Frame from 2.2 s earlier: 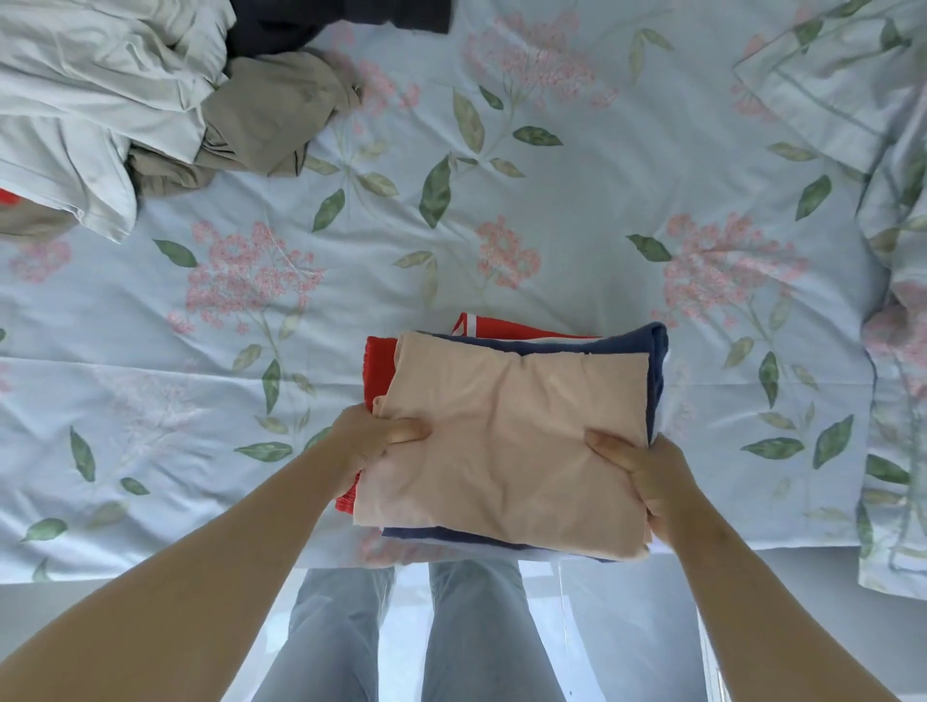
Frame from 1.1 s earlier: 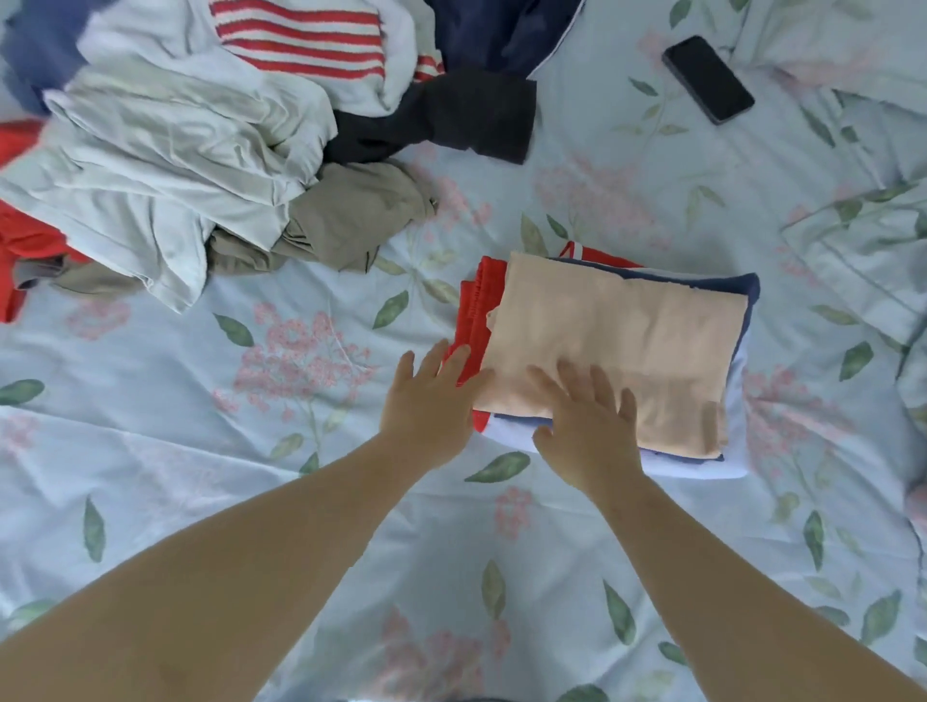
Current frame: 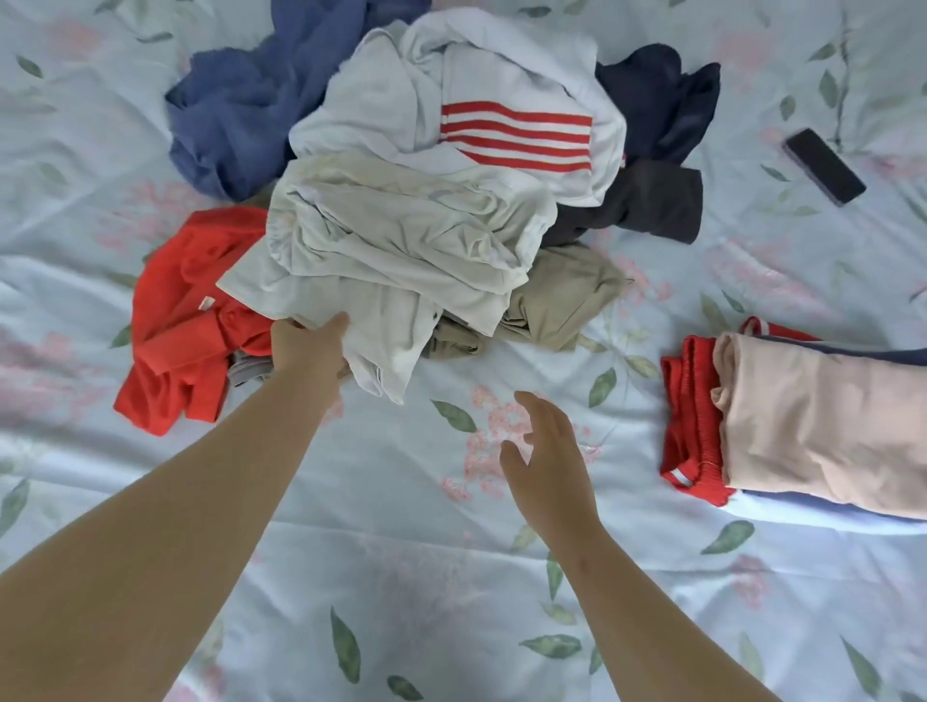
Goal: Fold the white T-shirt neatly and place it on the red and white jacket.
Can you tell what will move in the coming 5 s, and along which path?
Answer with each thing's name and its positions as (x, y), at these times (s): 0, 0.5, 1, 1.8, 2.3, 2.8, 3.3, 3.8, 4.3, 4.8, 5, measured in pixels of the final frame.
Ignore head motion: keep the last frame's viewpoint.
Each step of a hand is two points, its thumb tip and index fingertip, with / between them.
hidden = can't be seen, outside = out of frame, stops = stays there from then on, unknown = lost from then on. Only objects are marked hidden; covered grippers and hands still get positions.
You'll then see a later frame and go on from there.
white printed T-shirt: (391, 258) (386, 318) (450, 459) hidden (586, 670) (403, 388) (454, 689) (441, 544) outside (426, 548) outside
left hand: (347, 313)/(329, 318) (243, 346)/(253, 304) unknown
right hand: (508, 438)/(512, 386) (488, 473)/(481, 356) (590, 582)/(575, 641) unknown

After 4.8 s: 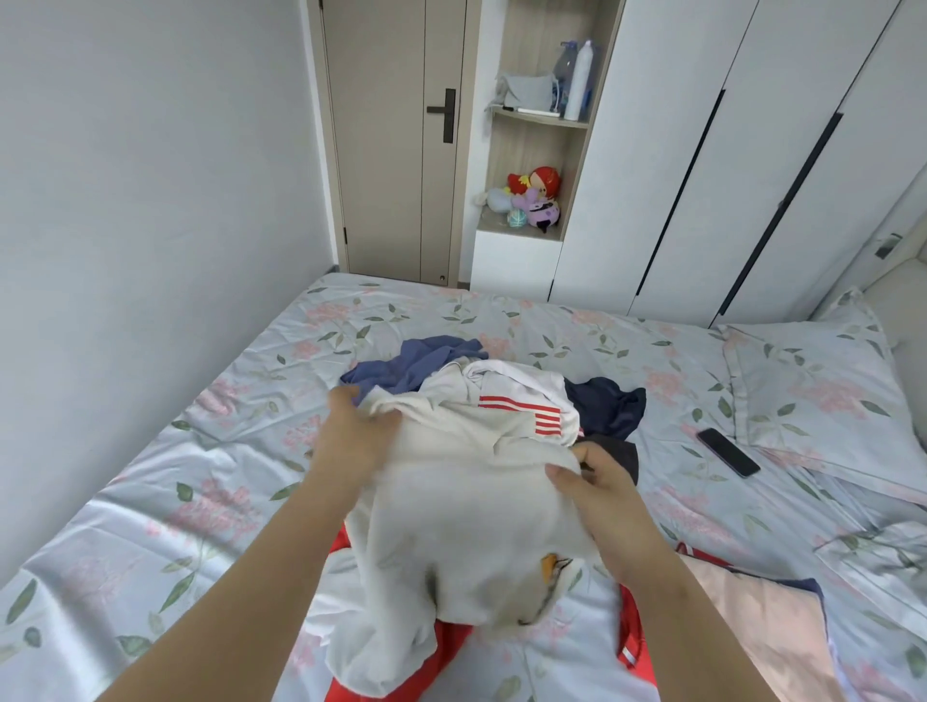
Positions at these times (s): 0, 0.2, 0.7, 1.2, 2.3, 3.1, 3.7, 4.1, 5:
white printed T-shirt: (449, 528) (450, 567) (449, 530) (452, 552) outside hidden outside (456, 543) (434, 570)
left hand: (398, 410)/(364, 385) (503, 495)/(513, 404) (455, 387)/(440, 382) (433, 384)/(449, 394) outside outside (264, 469)/(261, 484) (381, 409)/(386, 409) (313, 499)/(317, 503)
right hand: (544, 469)/(551, 474) (494, 461)/(484, 454) (548, 501)/(540, 506) (564, 485)/(562, 492) (553, 422)/(540, 433) unknown

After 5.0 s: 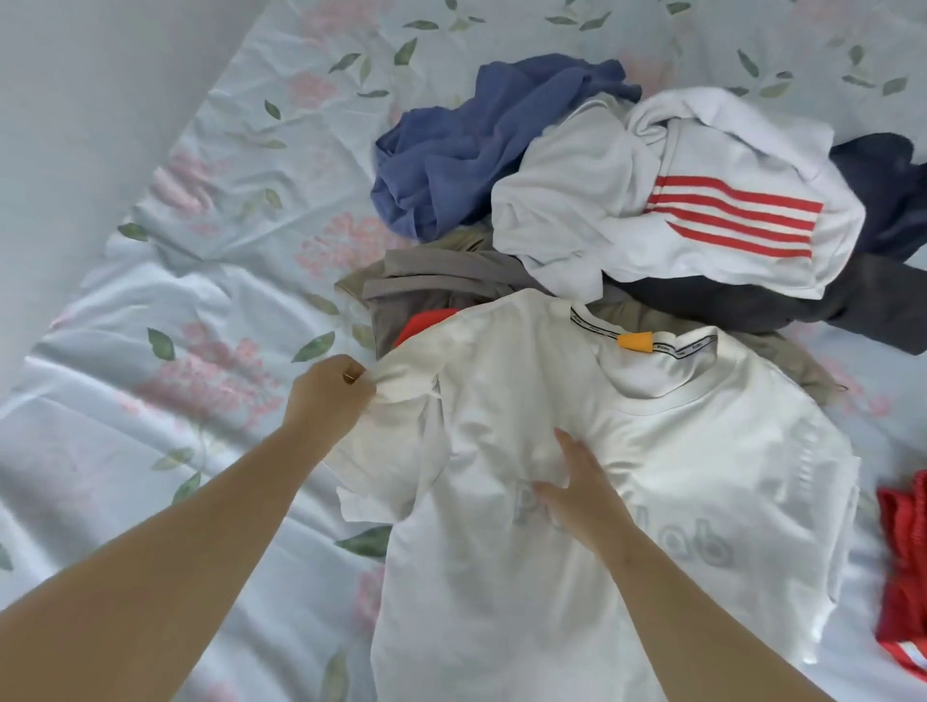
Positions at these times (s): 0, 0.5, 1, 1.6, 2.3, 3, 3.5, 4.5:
white printed T-shirt: (579, 507) (569, 520) (570, 532) (627, 542) (632, 546) (586, 547) (556, 543) (556, 544)
left hand: (358, 379)/(366, 385) (454, 396)/(451, 348) (636, 506)/(626, 448) (632, 507)/(618, 443) (691, 533)/(688, 468) (508, 478)/(511, 456) (358, 462)/(325, 487) (347, 439)/(344, 447)
right hand: (531, 480)/(554, 422) (593, 469)/(600, 440) (818, 576)/(836, 572) outside outside (637, 537)/(640, 480) (516, 510)/(524, 469) (507, 517)/(527, 469)

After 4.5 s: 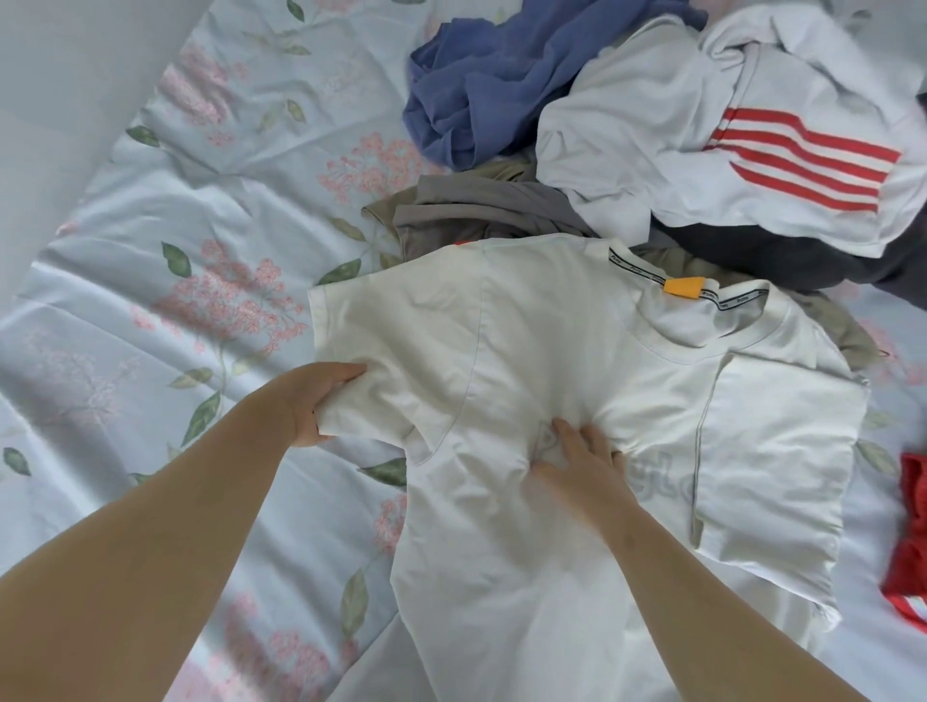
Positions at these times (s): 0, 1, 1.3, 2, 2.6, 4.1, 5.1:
white printed T-shirt: (579, 485) (613, 511) (605, 514) (607, 554) (623, 602) (646, 632) (597, 581)
left hand: (373, 367)/(367, 377) (562, 432)/(553, 402) (624, 506)/(619, 451) outside/(594, 660) outside/(619, 682) outside outside
right hand: (532, 455)/(552, 412) (749, 548)/(747, 524) (792, 623)/(825, 606) outside outside outside outside

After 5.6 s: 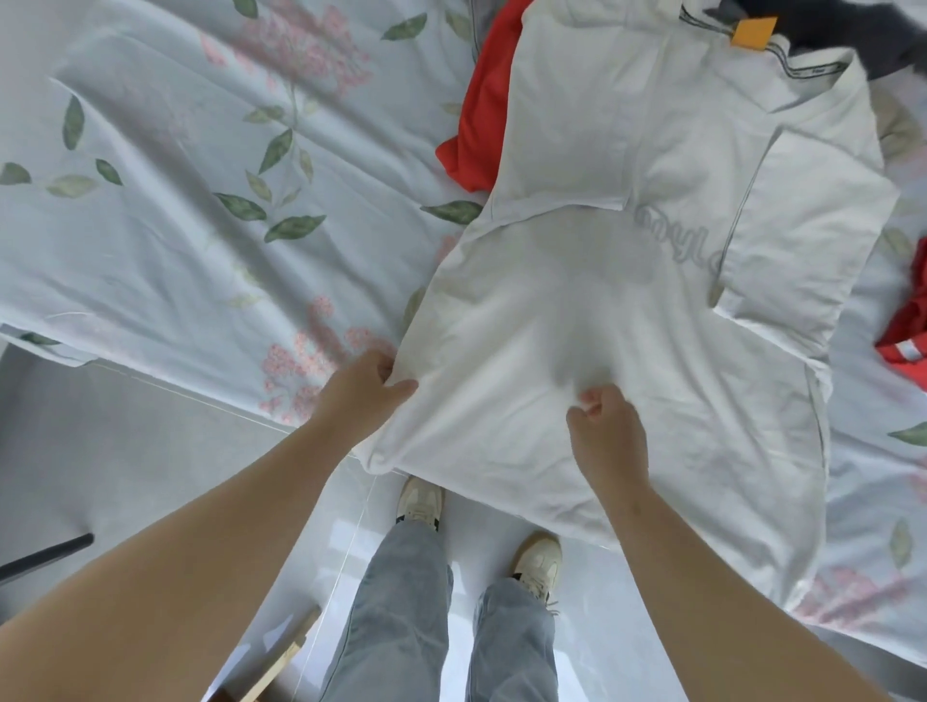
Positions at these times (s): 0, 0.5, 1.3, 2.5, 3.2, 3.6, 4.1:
white printed T-shirt: (637, 297) (606, 281) (711, 308) (709, 336) (723, 366) (724, 363) (712, 373)
left hand: (415, 378)/(400, 368) (430, 337)/(422, 334) (752, 405)/(757, 344) (729, 560)/(715, 545) (646, 533)/(639, 502) (610, 506)/(599, 498) (605, 544)/(595, 533)
right hand: (580, 410)/(577, 397) (476, 172)/(533, 152) (810, 92)/(751, 106) (758, 489)/(739, 480) (811, 594)/(817, 594) (788, 584)/(794, 592) (756, 592)/(751, 604)

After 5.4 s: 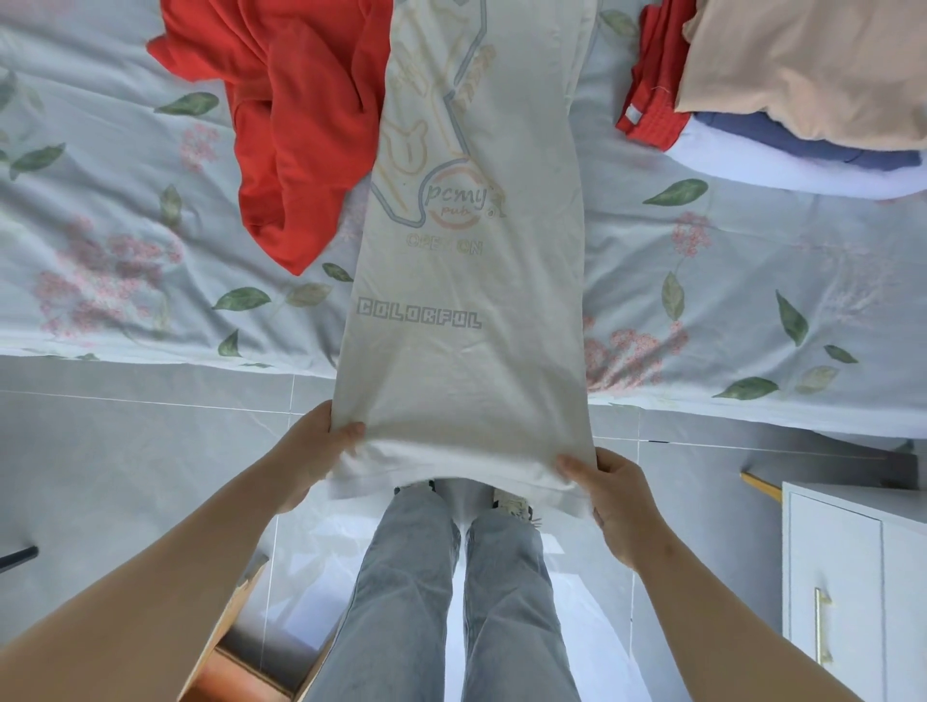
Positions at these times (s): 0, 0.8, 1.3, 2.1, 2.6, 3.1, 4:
white printed T-shirt: (475, 239) (465, 313) (466, 181) (499, 59) (496, 66) (504, 107) outside
left hand: (360, 424)/(365, 411) (307, 513)/(310, 521) (335, 262)/(320, 274) outside (421, 98)/(392, 100) (434, 147)/(429, 152) outside
right hand: (553, 465)/(553, 467) (580, 616)/(569, 597) (623, 367)/(626, 363) outside (553, 140)/(576, 144) (565, 171)/(564, 169) outside

